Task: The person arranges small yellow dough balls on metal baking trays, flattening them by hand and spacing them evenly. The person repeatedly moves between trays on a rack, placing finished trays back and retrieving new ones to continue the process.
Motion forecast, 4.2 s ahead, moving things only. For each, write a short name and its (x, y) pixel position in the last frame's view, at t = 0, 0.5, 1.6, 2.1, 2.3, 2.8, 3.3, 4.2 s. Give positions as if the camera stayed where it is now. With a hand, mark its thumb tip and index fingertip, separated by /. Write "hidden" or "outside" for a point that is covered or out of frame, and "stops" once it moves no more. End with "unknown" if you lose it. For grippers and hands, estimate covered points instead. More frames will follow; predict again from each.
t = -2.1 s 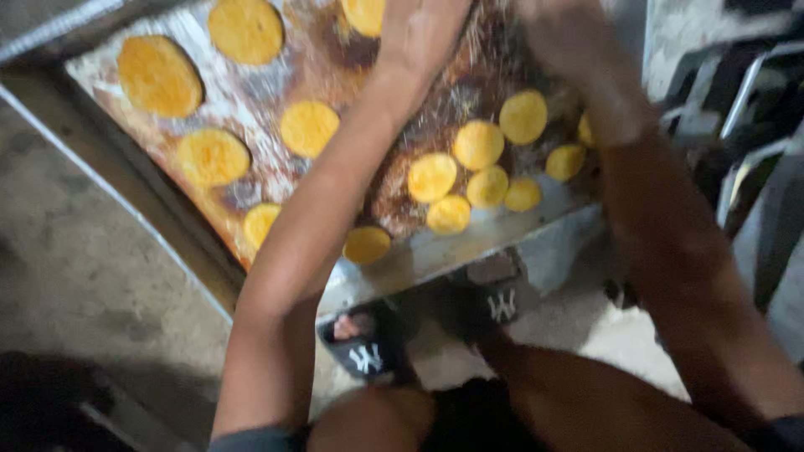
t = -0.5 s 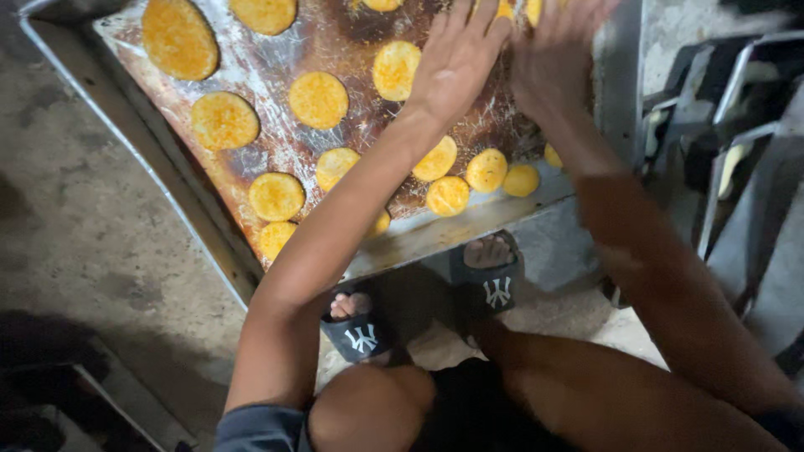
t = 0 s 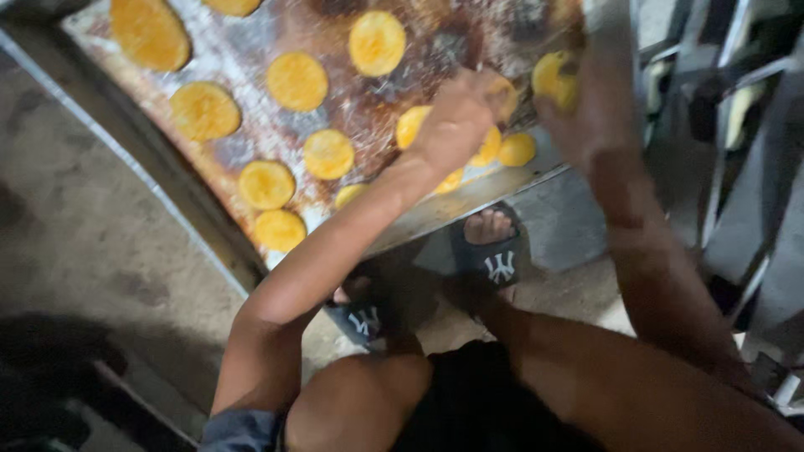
yellow dough piece: (486, 147) (486, 147) (486, 147) (486, 147) (486, 147) (486, 147) (486, 147) (499, 89)
yellow dough piece: (516, 149) (516, 149) (516, 149) (516, 149) (516, 149) (516, 149) (559, 140) (574, 108)
yellow dough piece: (478, 112) (478, 112) (478, 112) (478, 112) (478, 112) (478, 112) (495, 113) hidden
yellow dough piece: (500, 98) hidden (457, 8) stops
yellow dough piece: (555, 80) hidden (516, 35) (541, 13) (527, 18) (538, 7) hidden hidden
left hand: (478, 116)/(501, 92) (418, 89)/(429, 58) (452, 67)/(460, 50) outside outside (462, 5)/outside (495, 114)/(516, 83) (411, 125)/(424, 84)
right hand: (524, 97)/(549, 61) outside unknown

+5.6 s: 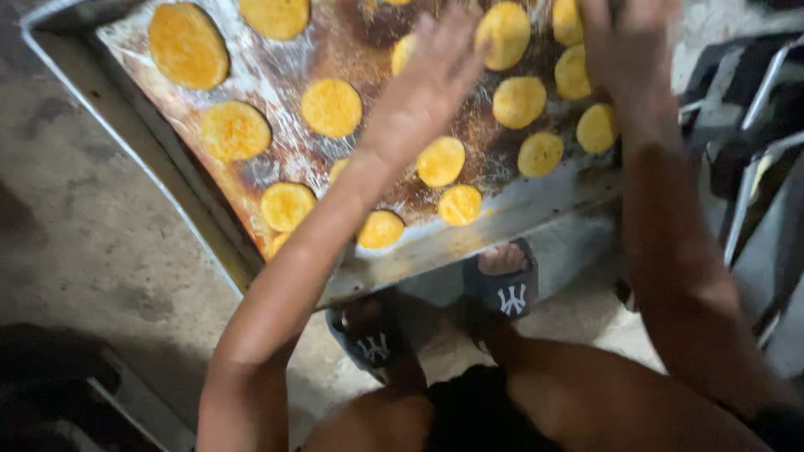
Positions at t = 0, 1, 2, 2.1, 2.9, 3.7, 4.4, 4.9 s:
metal baking tray: (377, 100) (377, 100) (377, 100) (377, 100) (398, 120) outside outside outside
yellow dough piece: (574, 73) (581, 204) hidden hidden hidden hidden hidden hidden
left hand: (460, 83)/(492, 37) (463, 156)/(472, 105) (212, 217)/(125, 188) (192, 216)/(119, 195) (184, 237)/(176, 241) (93, 234)/(79, 239) (20, 169)/(9, 173) outside
right hand: (591, 27)/outside (555, 133)/(596, 76) outside unknown

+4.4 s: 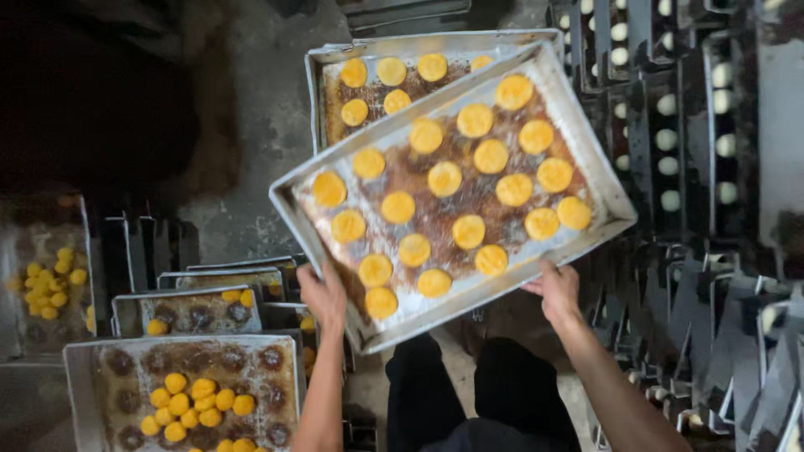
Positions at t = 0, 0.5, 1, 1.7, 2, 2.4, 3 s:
metal baking tray: (450, 195) (449, 190) (491, 190) (497, 213) (497, 213) (529, 219) (488, 177)
left hand: (327, 269)/(318, 273) (325, 258)/(319, 266) (352, 216)/(347, 214) (330, 307)/(310, 302) (446, 446)/(438, 437) outside outside
right hand: (544, 266)/(536, 266) (541, 257)/(537, 247) (559, 280)/(553, 270) (664, 290)/(639, 306) (704, 196)/(701, 207) (570, 162)/(569, 150) (560, 159)/(546, 132)

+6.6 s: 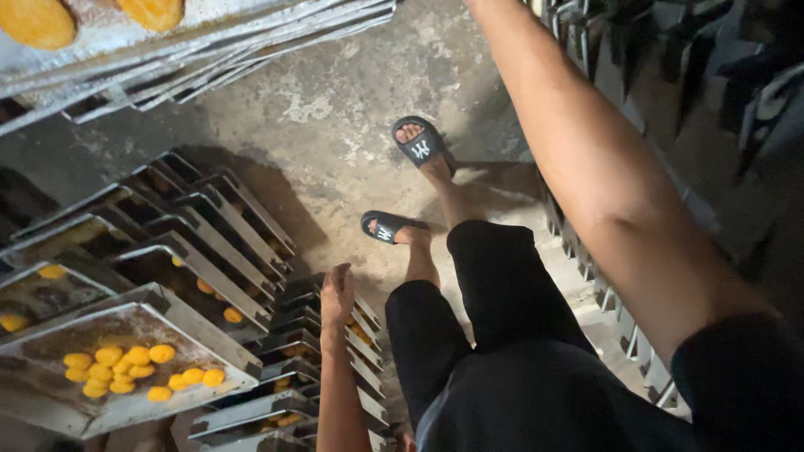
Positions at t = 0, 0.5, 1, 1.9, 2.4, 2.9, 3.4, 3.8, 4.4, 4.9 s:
metal baking tray: (113, 364) (113, 364) (113, 364) (113, 364) (230, 373) (198, 289) (203, 37) outside outside outside
left hand: (349, 273)/(347, 264) (357, 267)/(357, 260) (402, 285)/(403, 279) (408, 312)/(411, 304) (397, 332)/(393, 316) (346, 275)/(351, 263) (369, 140)/(370, 134) (362, 43)/(375, 35) (74, 50)/(56, 45) (105, 56)/(96, 45)

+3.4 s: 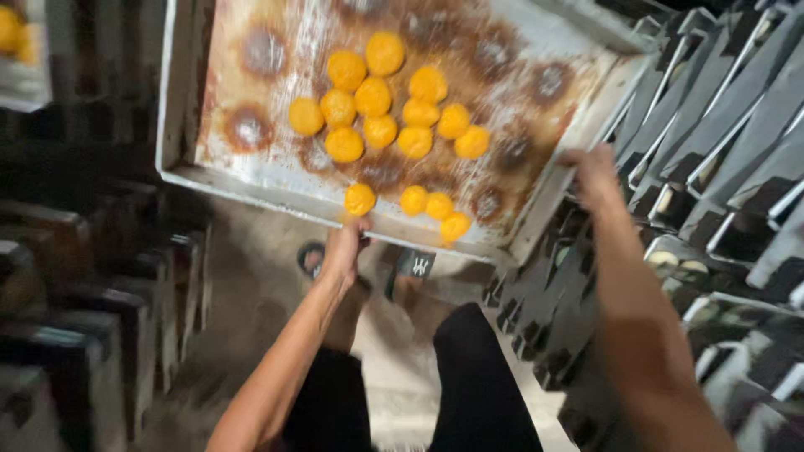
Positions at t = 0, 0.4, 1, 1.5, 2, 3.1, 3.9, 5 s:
metal baking tray: (396, 113) (426, 53) outside outside (426, 26) stops
yellow dough piece: (305, 116) (305, 116) (305, 116) (305, 116) (348, 54) hidden outside hidden
yellow dough piece: (384, 53) (384, 53) (384, 53) (384, 53) (384, 53) outside outside outside
left hand: (363, 224)/(364, 220) (396, 169)/(403, 172) outside outside (336, 66)/(334, 16) (368, 8)/outside (332, 15)/outside unknown
right hand: (560, 161)/(559, 148) (578, 106)/(578, 97) (476, 99)/(480, 89) (510, 97)/(504, 87) (366, 59)/(364, 15) outside (387, 51)/(399, 39) (400, 11)/outside

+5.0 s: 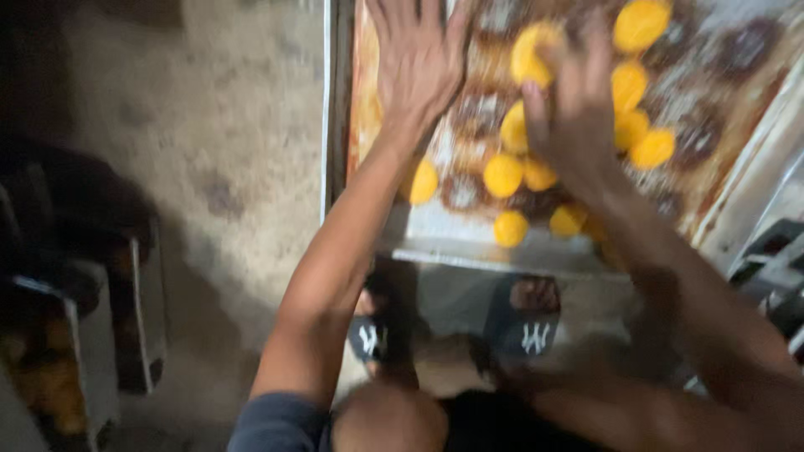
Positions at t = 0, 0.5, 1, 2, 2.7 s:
metal baking tray: (553, 113) (553, 113) (553, 113) (553, 113) (550, 163)
yellow dough piece: hidden (445, 44) (435, 18) (403, 102) (403, 102)
yellow dough piece: (538, 54) (541, 36) hidden hidden hidden
yellow dough piece: (421, 181) (421, 181) (421, 181) (415, 210) (394, 196)
right hand: (535, 85)/(559, 47) (514, 65)/(532, 16) outside (396, 84)/(404, 69) (423, 199)/(378, 182)

